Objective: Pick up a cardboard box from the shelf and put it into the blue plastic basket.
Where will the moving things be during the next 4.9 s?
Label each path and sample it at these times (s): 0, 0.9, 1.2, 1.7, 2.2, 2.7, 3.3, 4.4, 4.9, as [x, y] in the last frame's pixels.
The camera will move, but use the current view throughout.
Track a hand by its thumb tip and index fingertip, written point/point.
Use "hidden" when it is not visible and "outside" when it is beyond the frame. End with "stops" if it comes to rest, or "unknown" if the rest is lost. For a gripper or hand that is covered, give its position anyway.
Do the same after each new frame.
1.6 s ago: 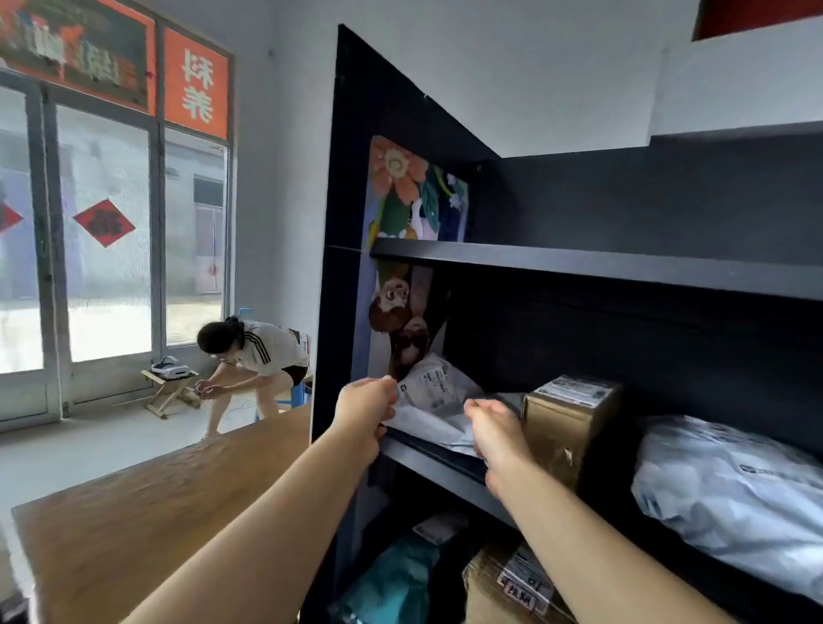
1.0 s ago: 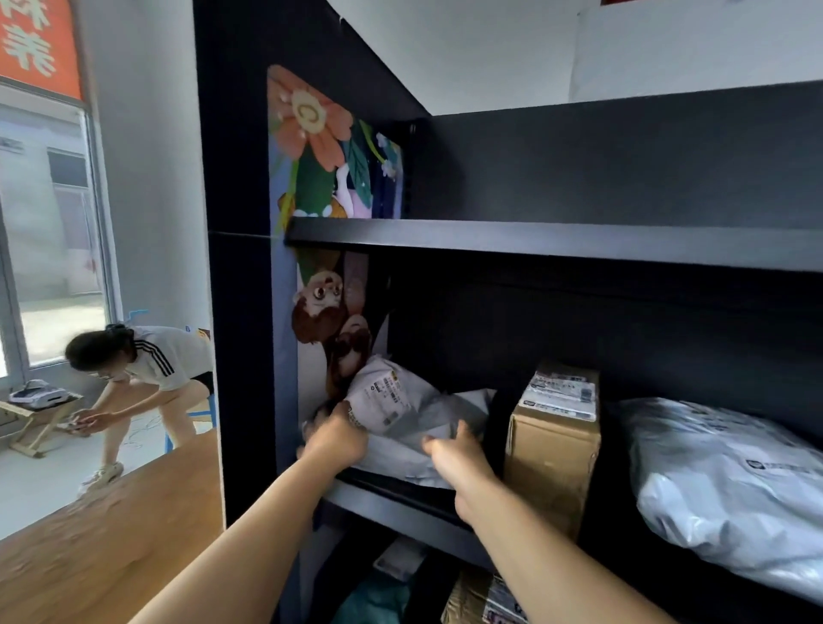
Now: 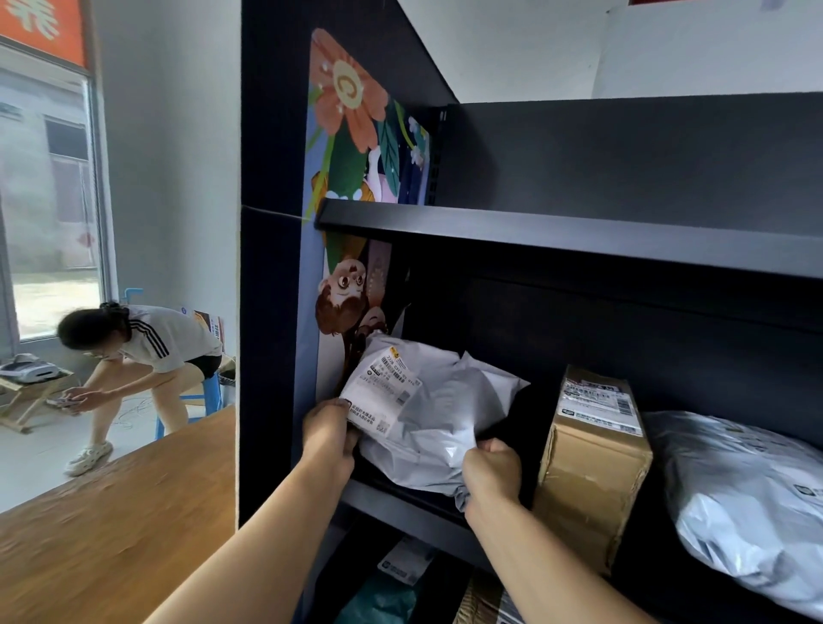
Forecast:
small crumpled gray mailer bag: [427, 412] [420, 435] [413, 426] [413, 426] [413, 426] [413, 426] [413, 426] hidden hidden
long narrow cardboard box with blue-edged sticker: [594, 461] [594, 461] [594, 461] [590, 468] [595, 438] [655, 495] outside hidden hidden
left hand: [347, 409]/[355, 399] [432, 376]/[402, 357] [544, 360]/[534, 376] [580, 400]/[581, 421] [572, 413]/[579, 402] [618, 465]/[636, 443] outside unknown
right hand: [473, 467]/[465, 455] [472, 388]/[472, 345] [609, 320]/[621, 287] [610, 410]/[598, 424] [617, 420]/[605, 397] [673, 460]/[642, 420] outside unknown

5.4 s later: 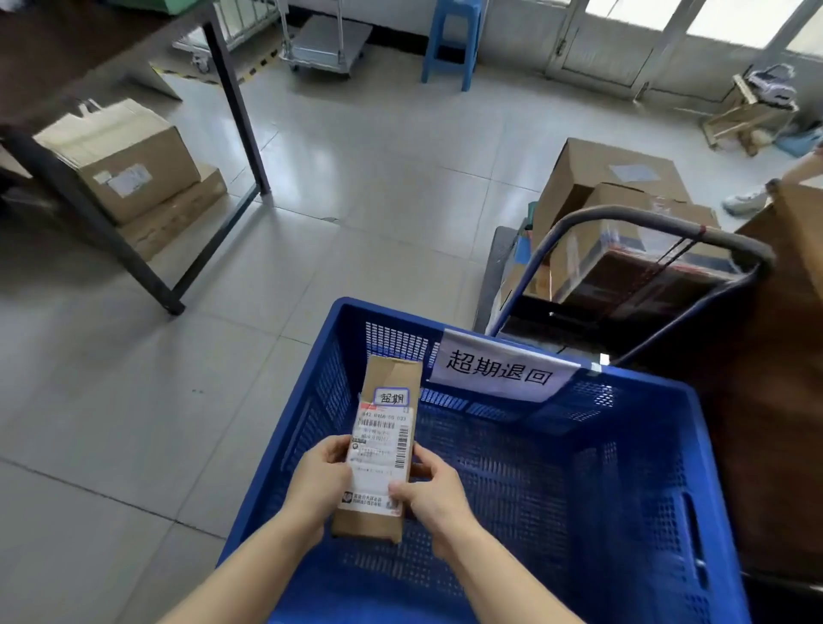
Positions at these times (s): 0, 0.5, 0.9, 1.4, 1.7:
long narrow cardboard box with blue-edged sticker: [379, 448] [346, 485] [337, 505] [324, 510] [326, 504]
left hand: [356, 469]/[365, 443] [328, 501]/[348, 485] [322, 513]/[333, 512] [323, 531]/[330, 527] [341, 517]/[339, 510]
right hand: [395, 500]/[396, 446] [354, 524]/[354, 485] [345, 537]/[343, 509] [317, 536]/[324, 520] [346, 531]/[347, 516]

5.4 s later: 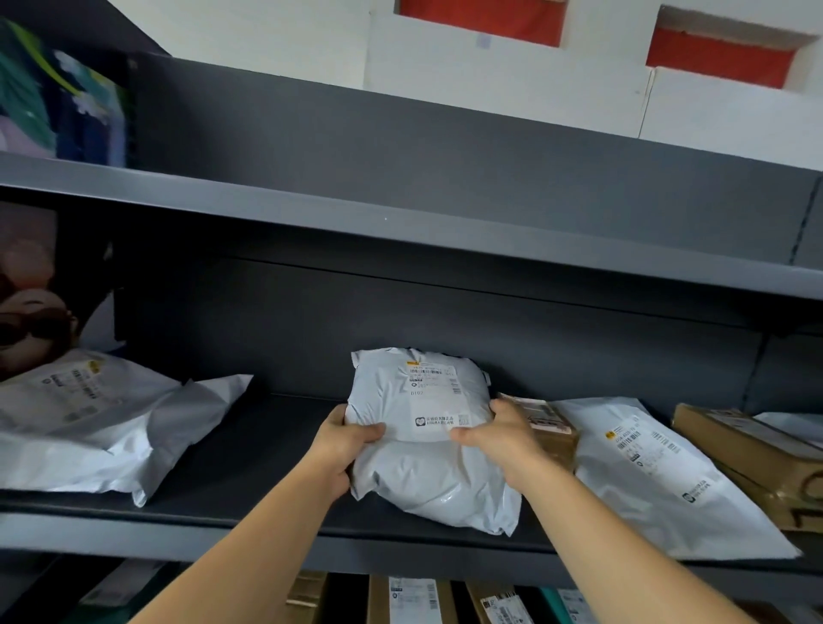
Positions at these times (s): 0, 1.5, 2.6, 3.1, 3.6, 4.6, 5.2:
plump gray mailer bag: [427, 435] [509, 445] [509, 445] [509, 445] [509, 445] hidden hidden
small cardboard box with red-edged sticker: [543, 431] [532, 441] [537, 389] [509, 344] [342, 416] hidden hidden
left hand: [388, 432]/[375, 416] [520, 393]/[523, 377] [524, 416]/[516, 382] [490, 381]/[488, 341] [291, 478]/[284, 429] unknown
right hand: [447, 432]/[487, 406] [571, 407]/[559, 402] [570, 408]/[561, 382] [542, 370]/[530, 337] [399, 433]/[377, 383] unknown

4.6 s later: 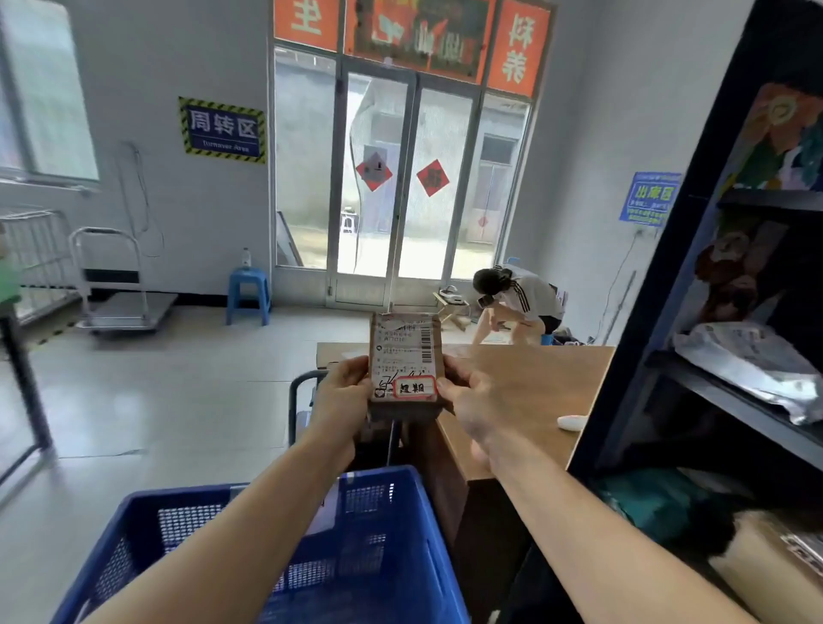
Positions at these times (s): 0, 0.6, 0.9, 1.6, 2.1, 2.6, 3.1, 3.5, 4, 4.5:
small cardboard box with red-edged sticker: [405, 365] [276, 411] [258, 435] [211, 554] outside outside outside outside outside outside
left hand: [377, 376]/[377, 360] [252, 422]/[253, 411] [237, 446]/[236, 438] [196, 569]/[193, 561] outside outside outside outside outside outside
right hand: [439, 377]/[431, 355] [306, 417]/[306, 402] [286, 438]/[286, 427] [229, 563]/[230, 555] outside outside outside outside outside outside

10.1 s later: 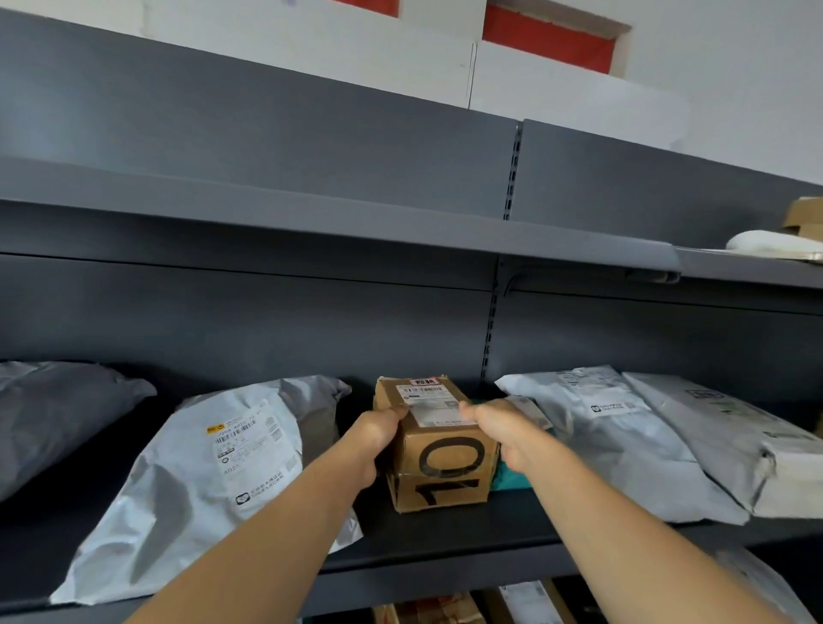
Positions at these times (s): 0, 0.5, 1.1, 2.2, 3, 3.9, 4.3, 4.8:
cardboard box marked 10: [435, 441] [426, 388] [393, 382] outside hidden hidden hidden hidden
left hand: [403, 406]/[403, 419] [392, 393]/[393, 365] [349, 391]/[350, 356] outside unknown
right hand: [458, 403]/[459, 418] [455, 396]/[453, 378] [424, 390]/[423, 367] outside unknown

